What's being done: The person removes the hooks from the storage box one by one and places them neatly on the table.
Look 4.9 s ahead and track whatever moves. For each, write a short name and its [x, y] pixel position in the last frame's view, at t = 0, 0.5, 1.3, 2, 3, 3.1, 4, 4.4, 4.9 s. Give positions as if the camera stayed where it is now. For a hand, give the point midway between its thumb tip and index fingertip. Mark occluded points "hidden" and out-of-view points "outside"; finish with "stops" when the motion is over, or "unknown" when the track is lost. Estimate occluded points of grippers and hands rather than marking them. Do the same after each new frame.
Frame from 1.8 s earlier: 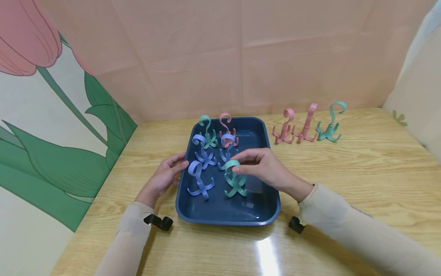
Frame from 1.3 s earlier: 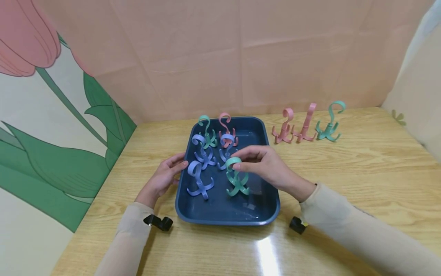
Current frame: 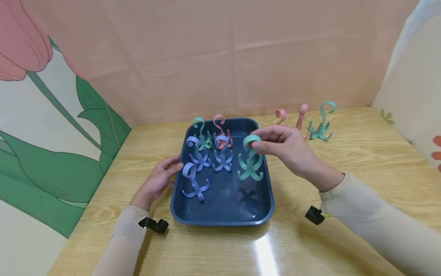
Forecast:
green plastic claw hook: [250, 160] [268, 152] [306, 145] [341, 141] [363, 133] [363, 133] [352, 126] [347, 125] [348, 124]
right hand: [263, 141] [284, 132] [327, 124] [366, 117] [385, 111] [385, 110] [370, 105] [367, 104] [368, 103]

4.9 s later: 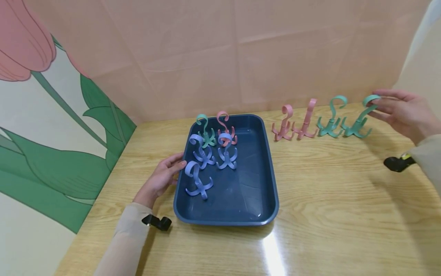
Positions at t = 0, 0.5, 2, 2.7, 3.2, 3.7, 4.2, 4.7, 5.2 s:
right hand: [383, 97] [386, 99] [359, 93] [284, 122] [250, 132] [235, 137] [232, 138] [234, 138] [238, 135]

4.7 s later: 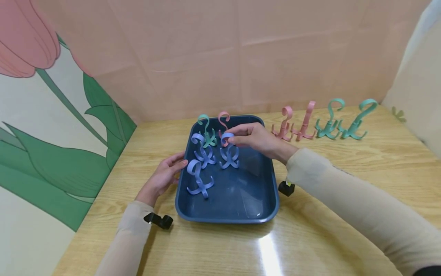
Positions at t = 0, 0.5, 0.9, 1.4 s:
blue plastic claw hook: [229, 151] [232, 150] [243, 146] [260, 138]
right hand: [235, 138] [240, 135] [252, 127] [274, 119]

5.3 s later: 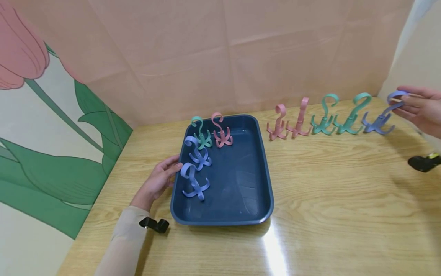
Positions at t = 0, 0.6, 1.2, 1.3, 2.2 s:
right hand: [410, 92] [410, 93] [418, 91] [417, 89] [382, 73]

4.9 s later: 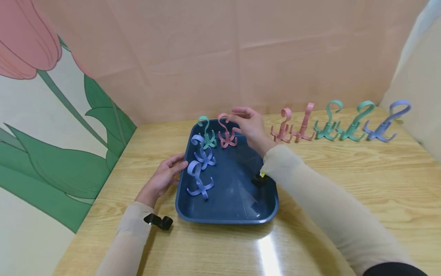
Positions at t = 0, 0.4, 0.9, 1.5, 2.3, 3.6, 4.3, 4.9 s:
pink plastic claw hook: [227, 131] [226, 132] [227, 131] [228, 134] [227, 136] [228, 135] [242, 132] [262, 133]
right hand: [239, 113] [234, 116] [228, 117] [230, 120] [231, 120] [232, 118] [245, 112] [268, 112]

